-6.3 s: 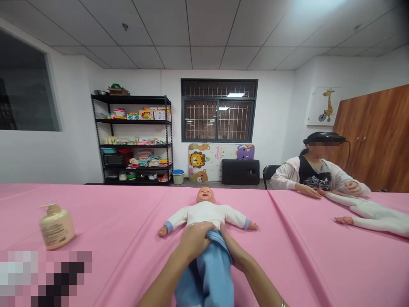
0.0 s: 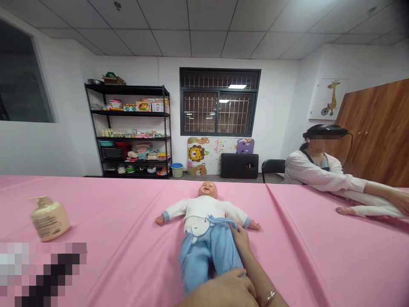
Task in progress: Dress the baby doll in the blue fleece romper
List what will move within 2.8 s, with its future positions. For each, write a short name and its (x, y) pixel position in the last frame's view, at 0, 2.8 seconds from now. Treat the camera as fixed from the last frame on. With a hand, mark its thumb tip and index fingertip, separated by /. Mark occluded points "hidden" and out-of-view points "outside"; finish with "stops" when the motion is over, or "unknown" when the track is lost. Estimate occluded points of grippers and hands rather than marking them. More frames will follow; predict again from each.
blue fleece romper: (209, 249) (199, 253)
left hand: outside (183, 223)/(186, 224)

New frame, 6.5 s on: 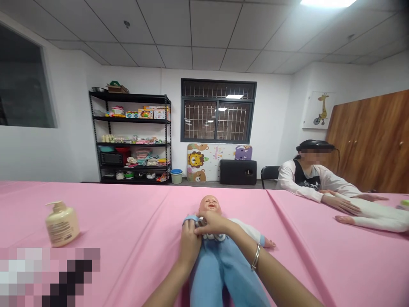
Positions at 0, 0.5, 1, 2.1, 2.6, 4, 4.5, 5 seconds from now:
baby doll in white top: (212, 229) (212, 226) (211, 229) (211, 223) (213, 224) (214, 226) (217, 224) (220, 223)
blue fleece romper: (215, 264) (212, 259) (216, 260) (215, 254) (217, 259) (221, 268) stops
left hand: (197, 231)/(200, 220) (195, 225)/(193, 227) (161, 224)/(157, 222) (226, 224)/(230, 210) (230, 226)/(233, 210) (244, 237)/(242, 222) (206, 215)/(202, 212) (201, 234)/(195, 242)
right hand: (196, 229)/(197, 225) (195, 210)/(193, 205) (204, 221)/(204, 215) (247, 235)/(245, 224) (244, 219)/(242, 201) unknown

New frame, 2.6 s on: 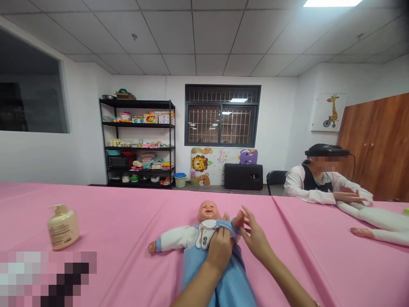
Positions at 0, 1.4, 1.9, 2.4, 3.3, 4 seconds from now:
blue fleece romper: (214, 272) (217, 282) (218, 278) (216, 281) (220, 277) (216, 265)
left hand: (229, 236)/(232, 218) (243, 249)/(242, 232) (204, 222)/(200, 220) (198, 243)/(192, 252) (192, 258)/(194, 257) (189, 240)/(190, 238)

